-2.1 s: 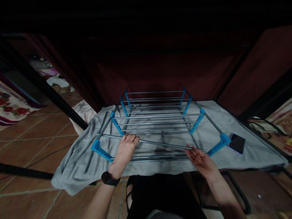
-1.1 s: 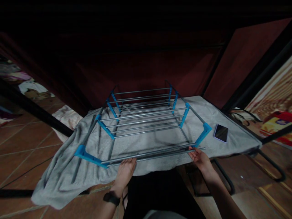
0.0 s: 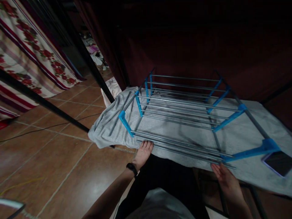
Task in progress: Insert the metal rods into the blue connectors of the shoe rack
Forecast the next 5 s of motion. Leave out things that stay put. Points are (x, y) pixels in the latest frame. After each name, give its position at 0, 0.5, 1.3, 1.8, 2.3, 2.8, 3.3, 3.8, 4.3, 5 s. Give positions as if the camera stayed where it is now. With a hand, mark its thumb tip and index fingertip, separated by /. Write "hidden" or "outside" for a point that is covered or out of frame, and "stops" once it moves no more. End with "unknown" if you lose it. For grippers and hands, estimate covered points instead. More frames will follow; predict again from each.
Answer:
left hand: (148, 149)/(153, 143) (148, 150)/(153, 143) (134, 144)/(134, 140) unknown

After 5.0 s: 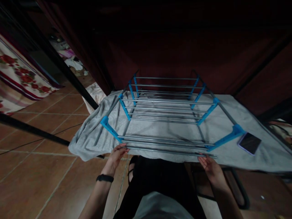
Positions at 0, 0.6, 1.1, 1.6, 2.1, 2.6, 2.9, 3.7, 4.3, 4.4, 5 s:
silver metal rod: (168, 151) (167, 150) (163, 149) (158, 150) (149, 157) (138, 149) (140, 136) (141, 132) (144, 128) (146, 129) (157, 125)
left hand: (126, 149)/(126, 145) (123, 147)/(123, 145) (125, 149)/(126, 145) (133, 151)/(133, 146) (146, 156)/(144, 155) (156, 157)/(155, 156) (154, 150)/(153, 145) (152, 143)/(148, 137) (163, 153)/(159, 146) (164, 155)/(161, 148) (167, 162)/(165, 154)
right hand: (205, 157)/(206, 157) (208, 153)/(209, 155) (206, 153)/(208, 155) (203, 153)/(204, 153) (198, 169)/(198, 166) (185, 171)/(184, 168) (178, 175)/(179, 171) (174, 175)/(171, 172) (173, 173)/(171, 172) (172, 174)/(169, 172) (169, 174)/(166, 174)

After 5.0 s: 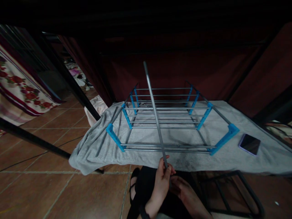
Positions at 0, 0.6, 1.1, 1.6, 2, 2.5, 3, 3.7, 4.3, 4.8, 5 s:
silver metal rod: (159, 131) (195, 132) (195, 147) (197, 153) (197, 157) (196, 162) (195, 162) (194, 162) (187, 162) (186, 162) (184, 161)
left hand: (171, 166)/(169, 159) (166, 168)/(168, 162) (163, 171)/(167, 164) (160, 171)/(166, 165) (161, 171)/(165, 166) (159, 172)/(164, 167) (156, 172)/(159, 169) (151, 171)/(152, 169) (146, 170)/(142, 167) (140, 166)/(137, 163) (136, 163)/(133, 162)
right hand: (175, 180)/(172, 182) (184, 168)/(181, 167) (194, 161)/(191, 158) (203, 158)/(201, 155) (212, 158)/(209, 155) (217, 158)/(213, 157) (219, 158)/(214, 158) (217, 159)/(215, 161) stops

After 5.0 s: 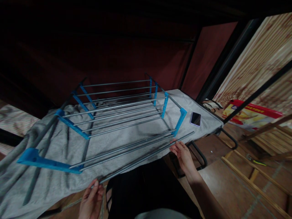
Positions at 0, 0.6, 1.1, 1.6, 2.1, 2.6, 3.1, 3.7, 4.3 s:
silver metal rod: (152, 155) (151, 156) (150, 155) (150, 156) (145, 160) (145, 160) stops
left hand: (100, 181)/(97, 181) (94, 180)/(94, 182) (93, 181)/(92, 184) (98, 181)/(96, 178) (104, 179)/(100, 175) (105, 177)/(102, 175) (102, 177)/(100, 177) (89, 181)/(90, 178) (89, 177)/(87, 176)
right hand: (176, 142)/(176, 143) (177, 142)/(177, 143) (177, 143)/(179, 145) (175, 146)/(177, 146) (174, 148)/(176, 149) stops

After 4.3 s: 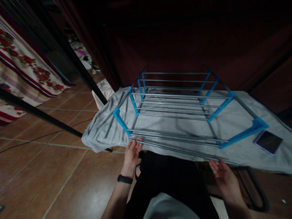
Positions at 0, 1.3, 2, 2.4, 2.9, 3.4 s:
silver metal rod: (177, 150) (175, 143) (177, 147) stops
left hand: (136, 141)/(135, 139) (152, 136)/(150, 133) (135, 134)/(130, 129) (137, 139)/(134, 134) (137, 143)/(139, 137) (140, 145)/(142, 139)

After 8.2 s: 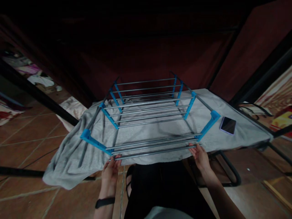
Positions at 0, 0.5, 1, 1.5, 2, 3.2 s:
right hand: (197, 144)/(196, 146) (197, 146)/(196, 147) (197, 147)/(196, 147) (197, 146)/(196, 145) (197, 149)/(201, 150) (198, 149)/(200, 147)

